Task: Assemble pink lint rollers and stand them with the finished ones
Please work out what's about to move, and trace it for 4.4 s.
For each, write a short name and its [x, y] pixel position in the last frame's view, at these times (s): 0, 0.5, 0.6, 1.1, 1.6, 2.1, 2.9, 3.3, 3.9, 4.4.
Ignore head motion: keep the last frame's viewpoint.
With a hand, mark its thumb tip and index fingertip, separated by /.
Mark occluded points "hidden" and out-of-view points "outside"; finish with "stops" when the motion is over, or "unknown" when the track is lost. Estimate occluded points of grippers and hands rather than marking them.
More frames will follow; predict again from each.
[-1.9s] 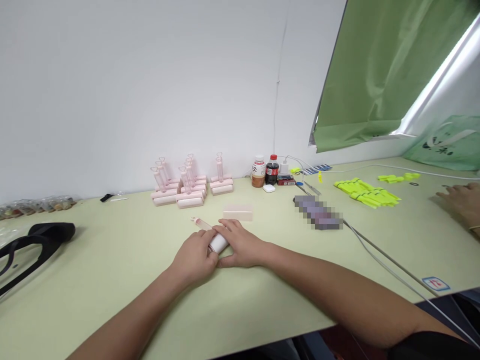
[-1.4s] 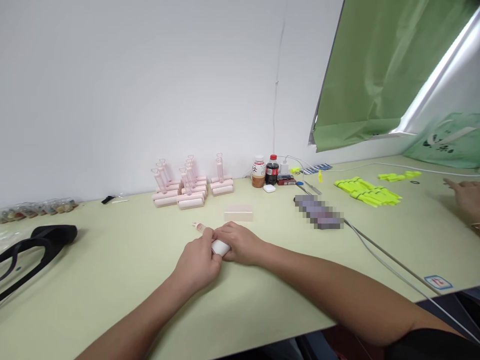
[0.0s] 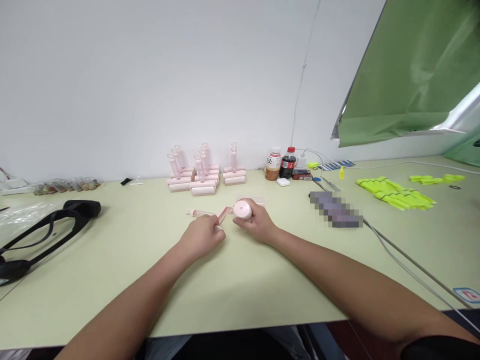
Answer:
white lint roll: [243, 210] [238, 216] [238, 219] [240, 222] [238, 224] [245, 218] [240, 219] [226, 207] [228, 210] [223, 204]
pink roller frame: [223, 215] [204, 209] [206, 207] [206, 207] [206, 207] [206, 207] [206, 207] hidden hidden hidden
clear handle tube: [203, 214] [181, 217] stops
small pink handle plug: [192, 213] [169, 219] stops
round pink end cap: [241, 208] [228, 214] [228, 216] [229, 219] [227, 221] [219, 211] hidden hidden hidden hidden
round pink end cap: hidden hidden hidden hidden hidden hidden [235, 230] [237, 222] [240, 222] [246, 223]
left hand: [231, 230]/[229, 235] [224, 225]/[218, 232] [232, 220]/[226, 217] [244, 225]/[241, 219] [245, 228]/[241, 220] [239, 214]/[234, 207] [238, 212]/[238, 214] [227, 202]/[226, 206] stops
right hand: [248, 218]/[250, 205] [248, 227]/[243, 214] [248, 229]/[242, 214] [249, 233]/[241, 219] [250, 234]/[241, 220] [252, 222]/[249, 214] [254, 205]/[247, 225] [255, 208]/[248, 215] [257, 217]/[248, 217] [258, 228]/[258, 226]

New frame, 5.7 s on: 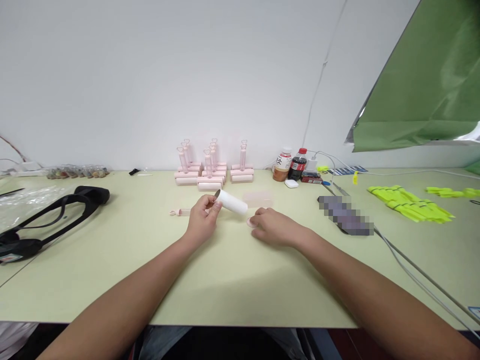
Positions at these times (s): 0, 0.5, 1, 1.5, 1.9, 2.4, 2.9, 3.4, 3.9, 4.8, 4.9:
white lint roll: [232, 203] [234, 204] [235, 205] [235, 206] [235, 206] [236, 208] [236, 207] [235, 208] [244, 213] [278, 191] [278, 189]
pink roller frame: [211, 202] [211, 202] [211, 202] [211, 202] [211, 202] [211, 202] [211, 202] [211, 202] [211, 202] [226, 217] [231, 221]
clear handle tube: [185, 212] [185, 212] [185, 212] [185, 212] [185, 212] [185, 212] [185, 212] [185, 212] [185, 212] [213, 213] [217, 215]
round pink end cap: [253, 222] hidden hidden hidden hidden hidden hidden hidden hidden [264, 207] [264, 207]
left hand: [236, 202]/[234, 203] [236, 203]/[234, 205] [237, 204]/[234, 207] [237, 204]/[235, 206] [238, 204]/[235, 206] [239, 205]/[236, 207] [239, 205]/[236, 208] [239, 205]/[236, 209] [247, 215]/[248, 208] [234, 220]/[231, 219] [241, 222]/[240, 218]
right hand: [267, 229]/[265, 228] [258, 232]/[260, 216] [254, 224]/[263, 211] [255, 223]/[263, 210] [255, 221]/[264, 210] [253, 218]/[262, 209] [260, 213]/[262, 203] [267, 208]/[269, 194] [255, 220]/[252, 206] [294, 193]/[297, 180] [292, 188]/[293, 179]

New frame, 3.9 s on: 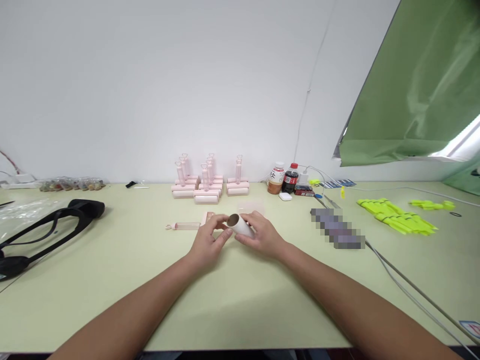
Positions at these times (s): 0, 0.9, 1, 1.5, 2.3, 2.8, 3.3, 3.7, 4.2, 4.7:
white lint roll: [241, 226] [274, 204] stops
pink roller frame: [208, 216] [223, 230] [228, 234] [237, 240] [234, 238] [230, 214] [243, 224] [256, 228] [259, 219] hidden
clear handle tube: [187, 226] [211, 226] [215, 228] [222, 238] [217, 227] [212, 221] [225, 229] [236, 227] [240, 221] [235, 227]
left hand: [244, 228]/[245, 220] [231, 233]/[228, 232] [238, 235]/[237, 231] [248, 242]/[250, 232] [240, 228]/[236, 229] [235, 224]/[226, 228] [244, 235]/[235, 237] [253, 236]/[247, 236] [257, 227]/[253, 229] [258, 231]/[246, 236]
right hand: [251, 233]/[248, 219] [290, 206]/[292, 193] [287, 201]/[288, 192] [248, 233]/[245, 243] [255, 235]/[264, 240] [266, 224]/[263, 219] [238, 277]/[244, 238] [238, 278]/[243, 238] [247, 260]/[247, 229] unknown

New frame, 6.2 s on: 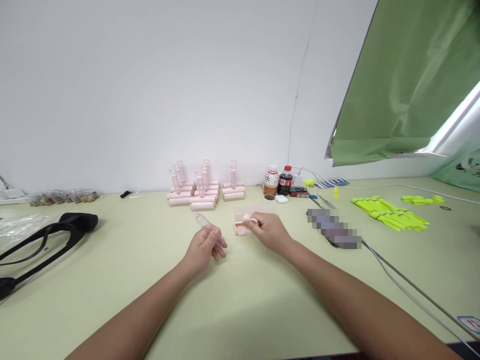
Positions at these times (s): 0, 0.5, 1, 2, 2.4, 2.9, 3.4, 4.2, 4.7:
pink roller frame: [241, 224] [241, 224] [241, 224] [241, 224] [253, 223] [253, 221] [251, 224] [251, 223] [254, 221]
clear handle tube: [207, 226] [222, 233] [241, 242] [276, 207] stops
small pink handle plug: [248, 218] [273, 217] stops
left hand: [234, 226]/[235, 240] [249, 247]/[239, 253] [257, 260]/[245, 266] [253, 242]/[257, 234] [255, 231]/[255, 231] [254, 231]/[254, 229] [251, 232]/[254, 227] stops
right hand: [258, 219]/[269, 229] [283, 218]/[292, 225] [254, 252]/[248, 242] [289, 203]/[293, 207] [288, 203]/[291, 208] [286, 202]/[290, 205] [294, 196]/[299, 198] [254, 243]/[262, 246] [255, 240]/[254, 243]

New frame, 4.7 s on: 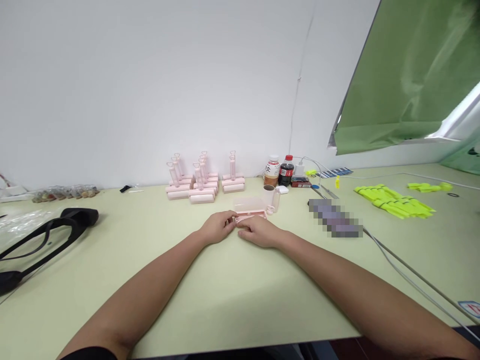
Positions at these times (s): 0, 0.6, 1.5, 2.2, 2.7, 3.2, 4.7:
left hand: [248, 223]/[253, 218] [249, 224]/[253, 218] [248, 223]/[253, 218] [249, 223]/[253, 218] [248, 225]/[254, 218] [248, 225]/[253, 217] [216, 174]/[214, 170]
right hand: [255, 232]/[254, 236] [256, 232]/[253, 232] [256, 228]/[253, 230] [273, 209]/[268, 211] [272, 217]/[269, 220] [264, 226]/[261, 231] [258, 238]/[256, 241]

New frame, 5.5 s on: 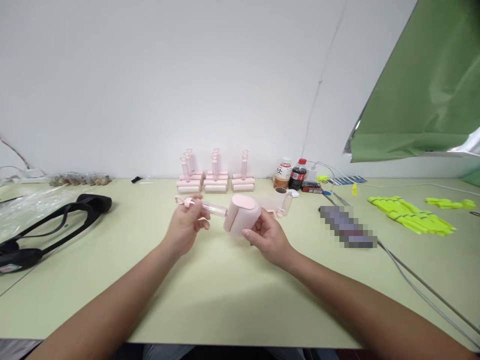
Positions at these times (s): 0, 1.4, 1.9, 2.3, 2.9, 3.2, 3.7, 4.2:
pink roller frame with handle: [221, 212] [225, 222] [224, 240] [220, 249] [221, 252] [223, 246] [196, 242] [184, 236]
white lint roll: [245, 217] [251, 222] [246, 229] [243, 239] [244, 241] [244, 237] [248, 226] [242, 237]
translucent pink roller cover: [247, 220] [220, 204] stops
left hand: [217, 198]/[217, 200] [251, 222]/[252, 223] [257, 230]/[260, 216] [252, 245]/[252, 235] [248, 251]/[245, 238] [242, 236]/[249, 233] [212, 226]/[222, 225] [228, 208]/[232, 199]
right hand: [255, 230]/[255, 212] [256, 231]/[256, 225] [255, 245]/[255, 235] [250, 256]/[250, 244] [250, 258]/[251, 249] [248, 254]/[250, 245] [252, 240]/[262, 236] [249, 254]/[259, 247]

